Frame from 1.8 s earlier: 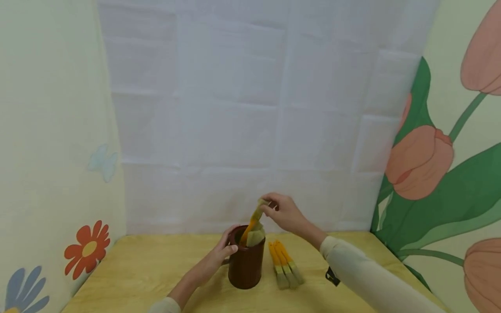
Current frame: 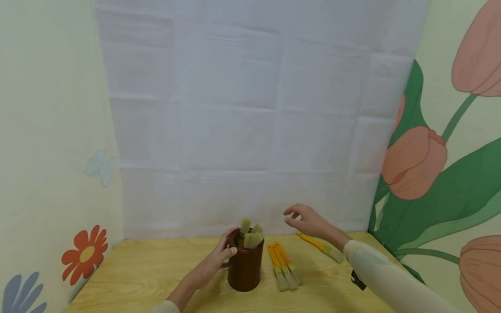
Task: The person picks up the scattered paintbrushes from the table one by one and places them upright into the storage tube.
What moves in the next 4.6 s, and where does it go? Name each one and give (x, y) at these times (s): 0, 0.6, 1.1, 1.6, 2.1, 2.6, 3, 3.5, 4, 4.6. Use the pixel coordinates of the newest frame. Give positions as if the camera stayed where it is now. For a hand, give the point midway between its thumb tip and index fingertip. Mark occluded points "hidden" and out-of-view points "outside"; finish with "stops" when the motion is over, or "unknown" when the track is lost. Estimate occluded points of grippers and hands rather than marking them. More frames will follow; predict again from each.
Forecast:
wide orange-handled paintbrush: (322, 246) (322, 246) (322, 246) (321, 245) (322, 244) (318, 234) (313, 226) (299, 208) (278, 198) (252, 217)
right hand: (276, 217) (306, 226) (319, 240) (325, 255) (326, 252) (318, 234) (310, 214) (298, 193) (283, 184) (253, 199)

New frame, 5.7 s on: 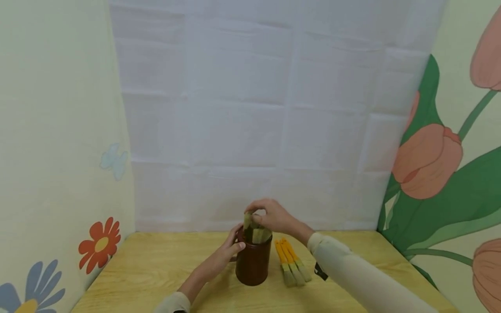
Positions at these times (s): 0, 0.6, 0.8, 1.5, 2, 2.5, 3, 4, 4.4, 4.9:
orange-handled paintbrush: (297, 259) (297, 259) (297, 259) (297, 259) (295, 259) (295, 257) (296, 256) (297, 211) (275, 221) (256, 220)
right hand: (239, 215) (260, 212) (271, 218) (286, 253) (292, 266) (294, 268) (296, 260) (300, 202) (277, 208) (254, 209)

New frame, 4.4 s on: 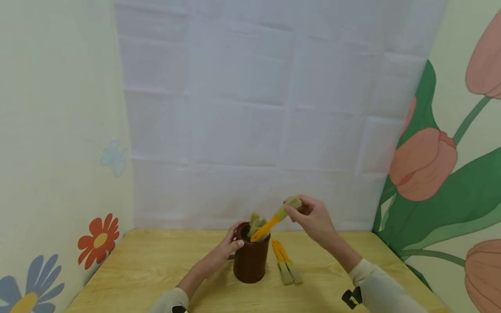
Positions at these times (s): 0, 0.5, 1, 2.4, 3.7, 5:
orange-handled paintbrush: (276, 219) (257, 218) (256, 216) hidden hidden hidden
right hand: (276, 207) (254, 208) (252, 205) (256, 212) (287, 271) (294, 259)

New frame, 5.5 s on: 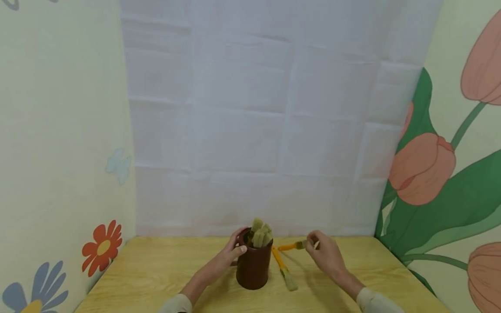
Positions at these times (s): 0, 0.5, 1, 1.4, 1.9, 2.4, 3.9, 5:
orange-handled paintbrush: (297, 245) (302, 239) (300, 227) (287, 215) (263, 210) (254, 224) hidden hidden
right hand: (298, 242) (303, 227) (305, 205) (295, 193) (265, 190) (250, 206) (256, 221) (284, 281)

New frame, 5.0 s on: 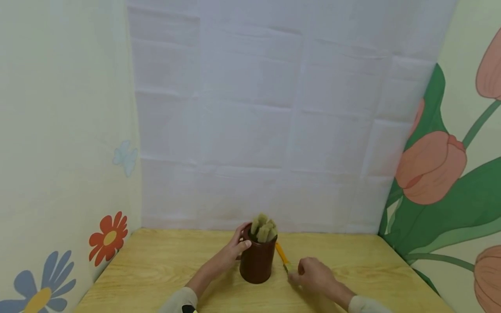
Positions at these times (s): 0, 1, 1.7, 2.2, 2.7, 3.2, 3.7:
orange-handled paintbrush: (286, 263) (293, 248) (308, 228) (284, 214) (262, 215) (258, 221) (254, 233)
right hand: (286, 277) (297, 250) (308, 211) (290, 195) (264, 196) (253, 210) (245, 221)

